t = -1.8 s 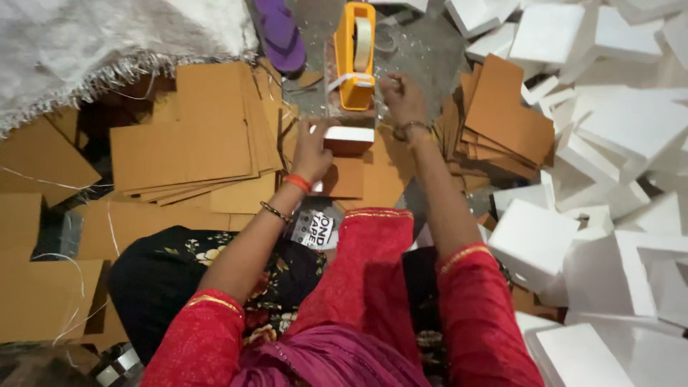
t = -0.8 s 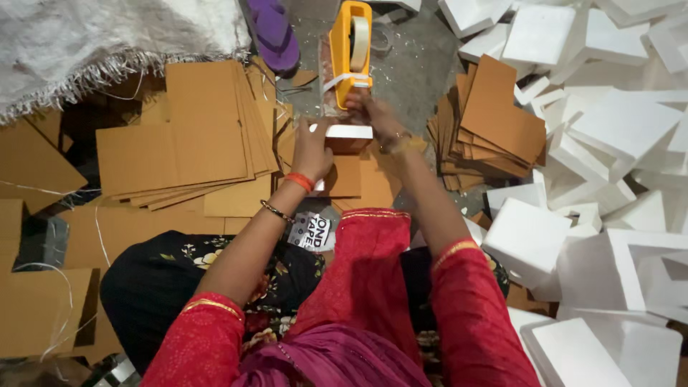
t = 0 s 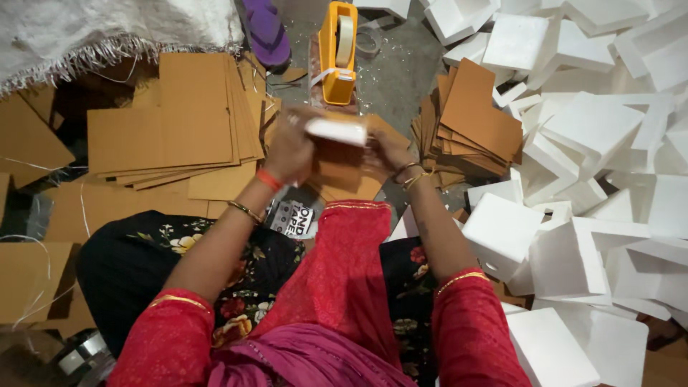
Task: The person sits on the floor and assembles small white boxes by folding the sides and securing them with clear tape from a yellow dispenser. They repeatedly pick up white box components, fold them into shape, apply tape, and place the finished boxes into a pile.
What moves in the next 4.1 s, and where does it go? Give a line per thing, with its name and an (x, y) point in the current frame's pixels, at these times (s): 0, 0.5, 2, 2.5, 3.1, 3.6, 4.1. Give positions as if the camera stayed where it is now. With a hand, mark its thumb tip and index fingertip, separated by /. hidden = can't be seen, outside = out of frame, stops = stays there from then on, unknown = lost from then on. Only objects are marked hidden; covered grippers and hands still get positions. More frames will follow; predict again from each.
white foam corner with brown cardboard covering: (337, 151) (317, 146) (328, 145) (337, 155) (319, 135) stops
left hand: (303, 140)/(320, 114) (321, 123)/(313, 92) (319, 138)/(331, 117) (331, 156)/(348, 154) (321, 121)/(320, 97) (320, 121)/(325, 105) (317, 128)/(324, 103)
right hand: (374, 131)/(363, 135) (346, 141)/(350, 120) (344, 92)/(351, 98) (368, 142)/(364, 135) (339, 134)/(345, 115) (355, 81)/(361, 85) (331, 135)/(346, 131)

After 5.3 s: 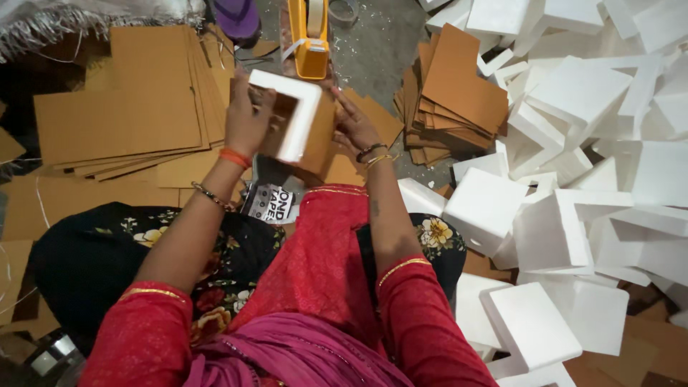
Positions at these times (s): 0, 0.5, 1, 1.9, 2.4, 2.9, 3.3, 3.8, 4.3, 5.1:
white foam corner with brown cardboard covering: (292, 121) (302, 130) (307, 123) (313, 130) (336, 237) hidden hidden hidden hidden hidden
white foam corner piece: (581, 97) (581, 97) (581, 97) (581, 97) (581, 97) (581, 97) (616, 79) (369, 119) (347, 139) (329, 134)
tan L-shaped cardboard sheet: (360, 140) (360, 140) (360, 140) (360, 140) (360, 140) (360, 140) (360, 140) (360, 140) (296, 127) (325, 143)
left hand: (274, 89)/(244, 62) (287, 103)/(276, 73) (301, 106)/(286, 86) (301, 142)/(308, 89) (278, 170)/(316, 130) (296, 129)/(296, 116) (288, 134)/(284, 124) (290, 154)/(271, 124) (284, 132)/(278, 117) (317, 124)/(305, 103)
right hand: (340, 113)/(336, 95) (325, 41)/(329, 47) (305, 111)/(332, 92) (340, 84)/(329, 84) (347, 166)/(340, 167) (626, 108)/(641, 118) (577, 132)/(619, 110) (404, 113)/(391, 102) (375, 133)/(362, 124) (342, 124)/(334, 114)

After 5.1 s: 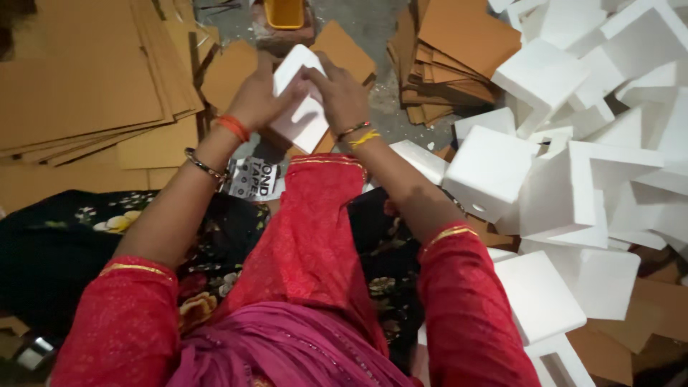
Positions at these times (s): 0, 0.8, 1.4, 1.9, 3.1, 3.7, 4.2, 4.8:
white foam corner piece: (301, 99) (303, 103) (292, 72) (304, 94) (261, 72) (262, 72) (262, 67) (296, 92)
tan L-shaped cardboard sheet: (279, 118) (336, 116) hidden hidden hidden hidden hidden (300, 67)
orange-brown L-shaped cardboard sheet: (464, 34) (450, 48) (286, 102) (307, 115) (267, 112) (273, 116) (270, 112) (297, 119)
left hand: (289, 87)/(273, 62) (275, 99)/(274, 59) (278, 89)/(279, 65) (289, 99)/(280, 71) (238, 80)/(249, 54) (239, 73)/(248, 51) (242, 74)/(251, 51) (257, 88)/(271, 66)
right hand: (316, 86)/(305, 75) (414, 56)/(418, 26) (300, 150)/(288, 113) (281, 155)/(268, 138) outside (285, 93)/(307, 81) (291, 32)/(303, 35) (332, 65)/(320, 67)

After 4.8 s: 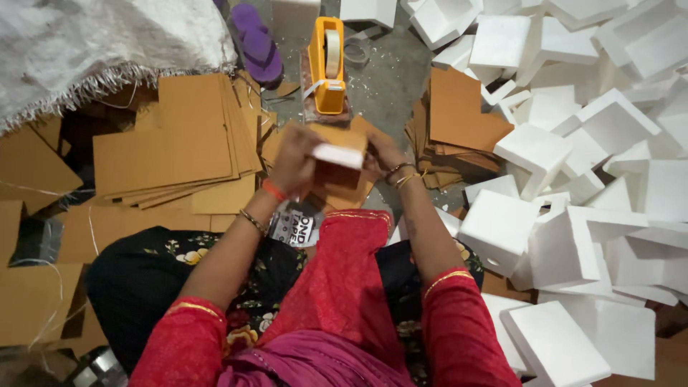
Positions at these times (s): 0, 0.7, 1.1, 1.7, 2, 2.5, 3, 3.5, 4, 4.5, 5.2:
white foam corner piece: (337, 159) (314, 137) (315, 133) (320, 136) (323, 138) (329, 163) (312, 134) (313, 128) (318, 127) (315, 125) (341, 144)
tan L-shaped cardboard sheet: (342, 140) hidden hidden hidden hidden (324, 141) hidden hidden hidden hidden (331, 127)
orange-brown L-shaped cardboard sheet: (335, 181) (308, 174) (309, 173) (312, 173) (313, 176) (316, 184) (309, 168) (312, 165) (314, 166) (311, 164) (334, 174)
left hand: (306, 155)/(320, 139) (309, 138)/(311, 123) (310, 136)/(313, 121) (306, 144)/(318, 121) (307, 146)/(322, 127) (304, 153)/(321, 148) (299, 130)/(296, 116) (309, 132)/(309, 116) (310, 132)/(309, 113) (298, 136)/(310, 113) (305, 151)/(304, 130)
right hand: (365, 138)/(355, 139) (345, 103)/(338, 100) (343, 132)/(337, 141) (331, 111)/(321, 103) (337, 115)/(341, 110) (349, 139)/(346, 138) (335, 144)/(338, 126) (326, 84)/(331, 84) (322, 148)/(345, 145) (324, 98)/(330, 103) (366, 130)/(354, 127)

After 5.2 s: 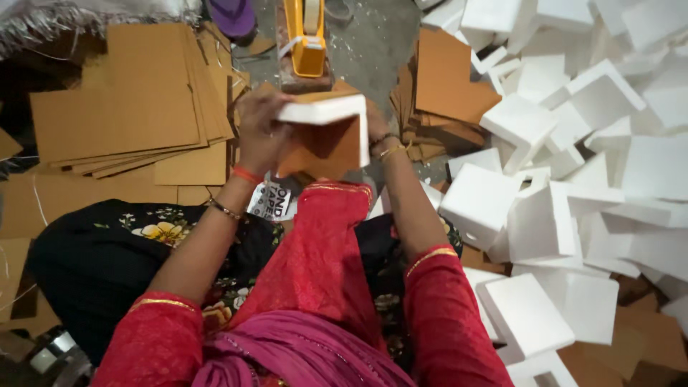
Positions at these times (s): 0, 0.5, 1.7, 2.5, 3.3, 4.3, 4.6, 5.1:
white foam corner piece: (328, 116) (298, 132) (313, 124) (368, 249) hidden hidden hidden hidden
white foam corner piece: (604, 95) (604, 95) (604, 95) (604, 95) (604, 86) (295, 131) (304, 131) (308, 112)
tan L-shaped cardboard sheet: (317, 98) (307, 134) (318, 127) (368, 249) hidden hidden hidden hidden
tan L-shaped cardboard sheet: (330, 155) (330, 155) (330, 155) (330, 155) (330, 155) (290, 156) (330, 158) hidden
orange-brown L-shaped cardboard sheet: (448, 81) (448, 81) (448, 81) (448, 81) (448, 81) (448, 81) (446, 75) (297, 142)
left hand: (291, 125)/(289, 101) (284, 113)/(272, 85) (311, 124)/(298, 83) (275, 144)/(294, 118) (278, 143)/(265, 119) (293, 130)/(290, 95) (281, 136)/(281, 100) (289, 128)/(288, 109)
right hand: (353, 101)/(341, 97) (331, 91)/(328, 80) (316, 60)/(325, 66) (363, 180)/(357, 173) (538, 120)/(571, 96) (318, 125)/(319, 105) (392, 103)/(416, 65) (325, 184)/(309, 155)

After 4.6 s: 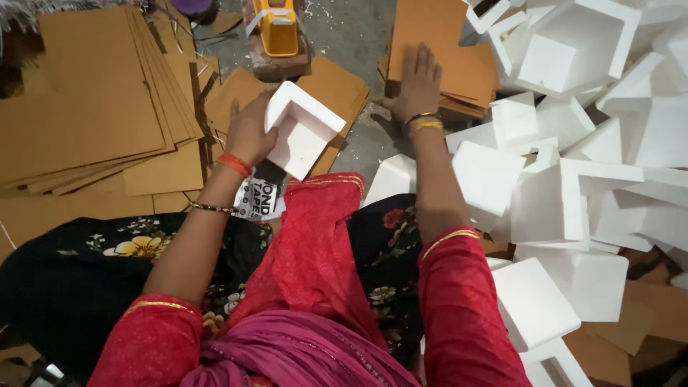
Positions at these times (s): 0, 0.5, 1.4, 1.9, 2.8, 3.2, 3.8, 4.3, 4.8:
white foam corner piece: (301, 129) (304, 104) (302, 137) (296, 119) (280, 98) (276, 99) (291, 117) (275, 93) (290, 90)
tan L-shaped cardboard sheet: (328, 151) hidden hidden hidden hidden hidden (296, 98) hidden hidden
orange-brown L-shaped cardboard sheet: (443, 54) (295, 137) (301, 164) (299, 153) (290, 139) (290, 141) (299, 144) (280, 136) (286, 133)
left hand: (274, 129)/(271, 91) (281, 119)/(278, 99) (277, 148)/(274, 106) (275, 139)/(259, 97) (262, 111)/(267, 84) (258, 111)/(262, 83) (255, 120)/(267, 96) (276, 90)/(269, 63) (287, 99)/(293, 76)
right hand: (386, 85)/(410, 43) (323, 176)/(306, 148) (360, 98)/(370, 79) (324, 139)/(324, 118) (299, 111)/(318, 114) (292, 56)/(289, 56) (321, 100)/(316, 98) (303, 107)/(301, 76) (300, 41)/(298, 57)

